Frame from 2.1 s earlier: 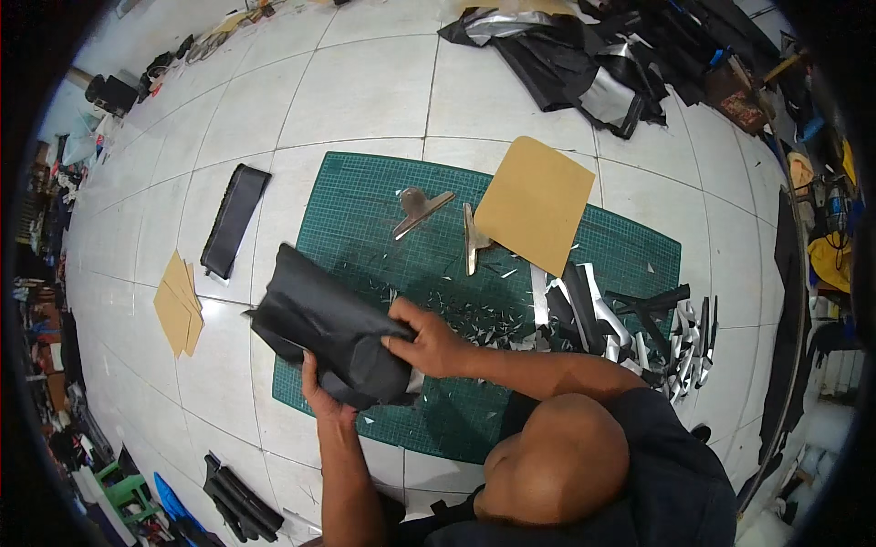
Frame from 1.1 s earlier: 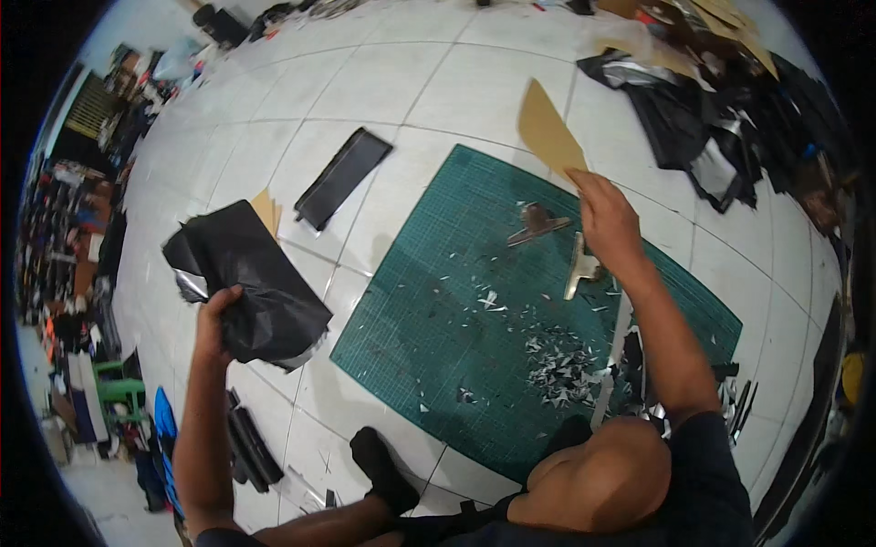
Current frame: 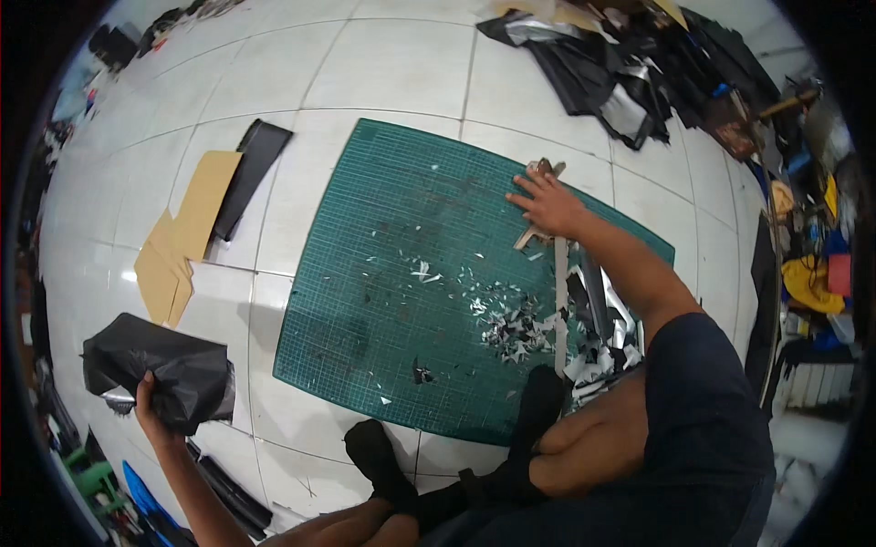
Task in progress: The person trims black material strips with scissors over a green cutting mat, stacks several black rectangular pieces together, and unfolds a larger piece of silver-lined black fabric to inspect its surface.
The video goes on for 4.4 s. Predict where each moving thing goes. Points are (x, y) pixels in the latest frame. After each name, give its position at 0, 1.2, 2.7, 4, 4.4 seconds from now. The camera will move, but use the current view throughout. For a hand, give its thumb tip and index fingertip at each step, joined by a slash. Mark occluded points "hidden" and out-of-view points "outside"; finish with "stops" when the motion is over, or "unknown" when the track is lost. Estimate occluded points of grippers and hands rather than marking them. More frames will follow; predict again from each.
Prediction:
stack of black and silver fabric sheets: (162, 372) (240, 262) (281, 287) (312, 248) (300, 240)
large metal bulldog clip: (545, 174) (564, 168) stops
long metal ruler: (561, 304) (562, 334) (564, 358) (557, 354) (513, 363)
left hand: (144, 372)/(155, 360) (220, 253)/(234, 244) (264, 293)/(268, 257) (300, 235)/(311, 215) (294, 224)/(310, 209)
right hand: (525, 216)/(510, 190) (574, 312)/(566, 284) (560, 297)/(562, 273) (539, 442)/(547, 439) (528, 440)/(533, 442)

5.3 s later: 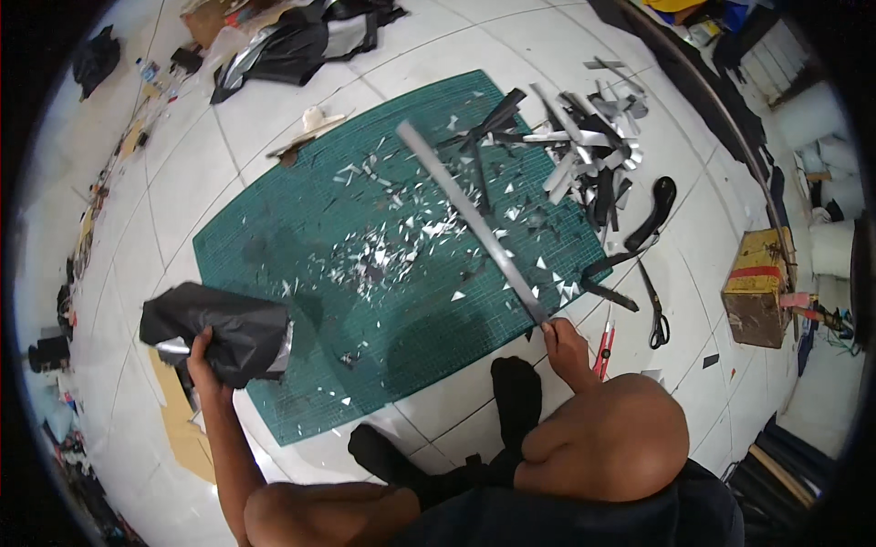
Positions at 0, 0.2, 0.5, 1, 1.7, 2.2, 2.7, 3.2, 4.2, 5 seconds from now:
stack of black and silver fabric sheets: (219, 332) (233, 333) (282, 336) (319, 331) (343, 319) (359, 313) (363, 312) (355, 315) (339, 327) (332, 325)
long metal ruler: (474, 222) (459, 235) (489, 185) (475, 212) stops
left hand: (208, 325)/(214, 313) (226, 329)/(233, 319) (280, 338)/(280, 325) (327, 331)/(328, 323) (324, 309)/(347, 306) (346, 319)/(354, 306) (342, 321)/(337, 309) (330, 312)/(338, 308) (294, 340)/(285, 332) (250, 330)/(280, 322)
right hand: (550, 324)/(555, 324) (549, 323)/(552, 325) (555, 285)/(565, 274) (363, 318)/(377, 292) (351, 316)/(366, 310) (376, 308)/(397, 302) (356, 292)/(386, 266) (347, 309)/(362, 280) (408, 351)/(429, 336) (291, 372)/(289, 349)

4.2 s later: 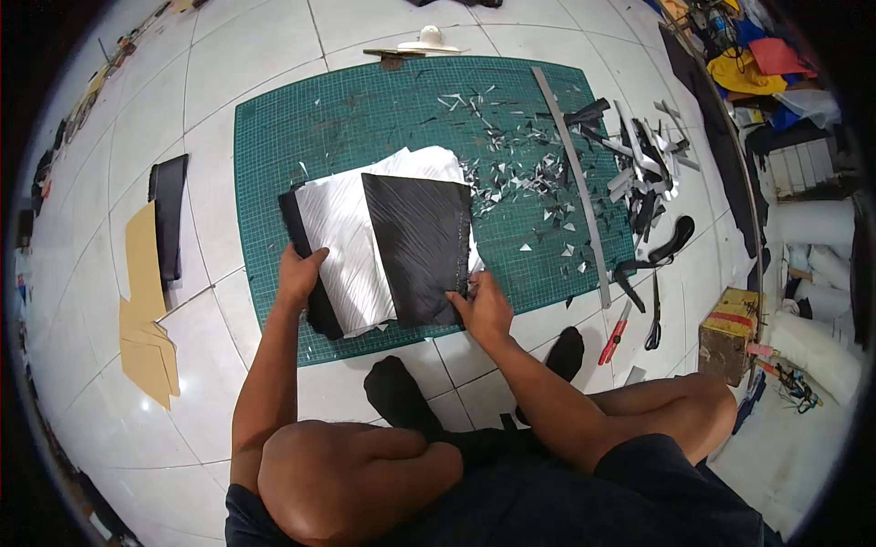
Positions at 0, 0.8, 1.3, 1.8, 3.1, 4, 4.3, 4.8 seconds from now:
stack of black and silver fabric sheets: (383, 246) (384, 240) (382, 243) (378, 243) (379, 242) (344, 243) (291, 183) (405, 243)
left hand: (324, 248)/(308, 238) (278, 223)/(308, 226) (323, 234)/(312, 231) (319, 242)/(308, 236) (321, 245)/(307, 231) (222, 218)/(203, 198) (211, 284)/(234, 265) (343, 258)/(342, 251)
right hand: (451, 289)/(474, 279) (330, 280)/(334, 252) (422, 285)/(421, 254) (434, 264)/(442, 237) (436, 229)/(469, 206) (340, 187)/(337, 181) (312, 161)/(314, 147) (463, 244)/(465, 235)

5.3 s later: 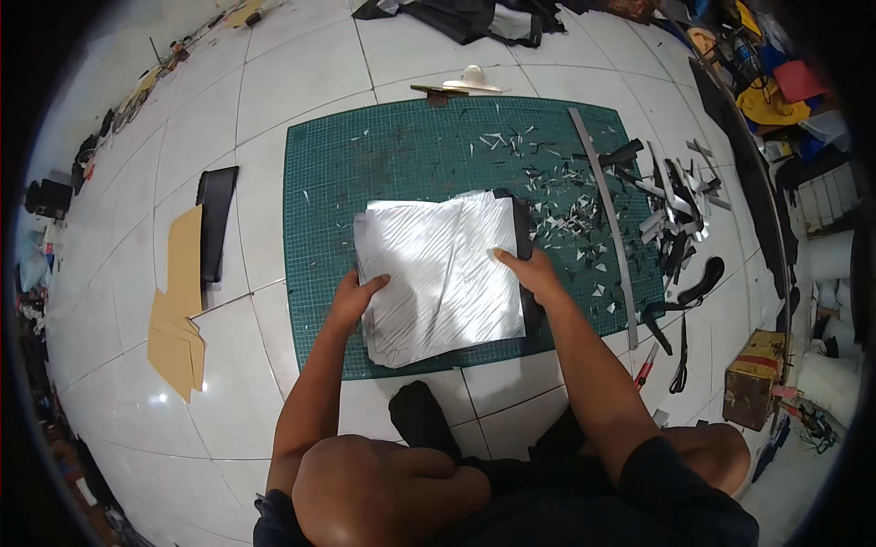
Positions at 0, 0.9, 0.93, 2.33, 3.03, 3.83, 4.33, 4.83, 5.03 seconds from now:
stack of black and silver fabric sheets: (442, 278) (428, 237) (426, 228) (423, 230) (440, 222) (439, 227) (436, 227) (382, 252) (388, 247)
left hand: (385, 275)/(378, 269) (375, 269)/(368, 264) (373, 263)/(366, 258) (366, 251)/(363, 230) (371, 244)/(363, 225) (370, 246)/(363, 225) (366, 246)/(363, 226) (352, 272)/(348, 271) (353, 280)/(352, 283)
right hand: (496, 253)/(512, 254) (488, 261)/(500, 246) (489, 261)/(501, 244) (478, 257)/(490, 235) (480, 250)/(496, 228) (476, 250)/(500, 223) (474, 256)/(491, 229) (406, 177)/(414, 144) (439, 252)/(461, 248)

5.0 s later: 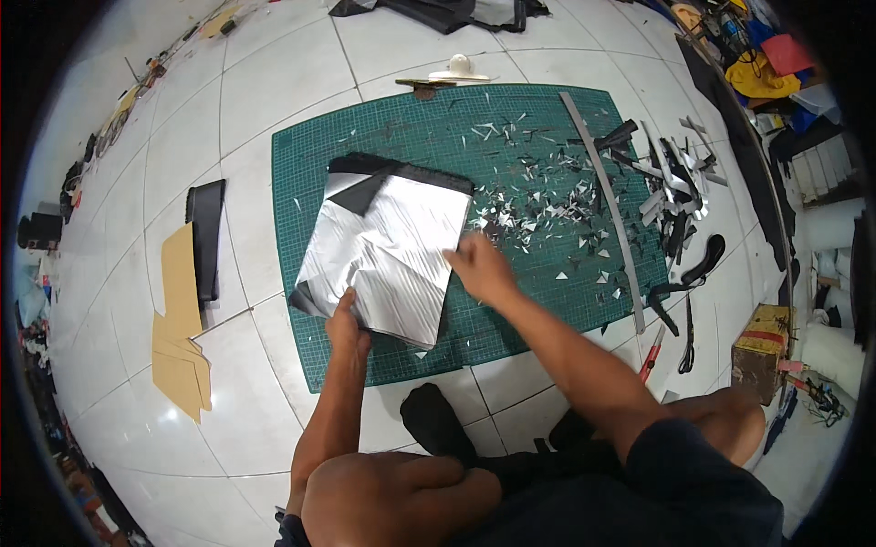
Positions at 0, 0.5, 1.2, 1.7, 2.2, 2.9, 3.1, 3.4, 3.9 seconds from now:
stack of black and silver fabric sheets: (386, 249) (395, 262) (406, 264) (410, 263) (409, 261) (409, 260) (404, 261) (407, 265) (401, 254)
left hand: (354, 286)/(353, 288) (384, 314)/(384, 312) (372, 280)/(333, 271) (370, 279)/(329, 271) (373, 276)/(332, 269) (386, 258)/(356, 263) (367, 257)/(351, 264) (363, 263)/(356, 266) (366, 265)/(353, 265)
right hand: (440, 250)/(461, 244) (448, 294)/(445, 291) (468, 285)/(480, 267) (464, 243)/(481, 237) (455, 245)/(476, 226) (452, 251)/(462, 231) (449, 246)/(462, 230) (448, 235)/(455, 230) (450, 238)/(454, 232)

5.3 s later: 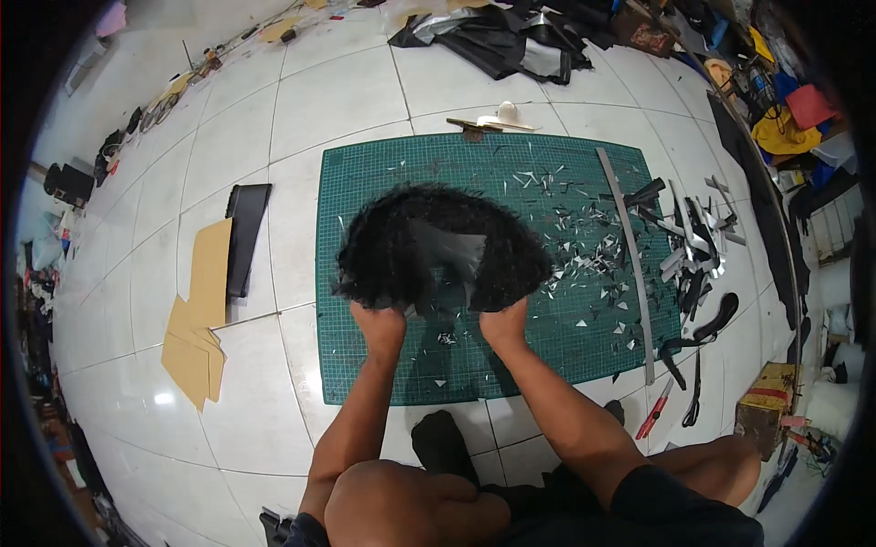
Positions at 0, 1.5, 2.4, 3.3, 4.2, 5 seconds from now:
stack of black and silver fabric sheets: (441, 249) (456, 247) (465, 298) stops
left hand: (394, 278)/(385, 265) (385, 266)/(374, 253) (382, 317)/(368, 314) (413, 347)/(393, 332) (416, 334)/(381, 324) (403, 338)/(388, 322)
right hand: (480, 282)/(488, 265) (484, 272)/(492, 263) (490, 328)/(488, 327) (492, 327)/(490, 328) (539, 296)/(547, 289) (547, 332)/(556, 331)

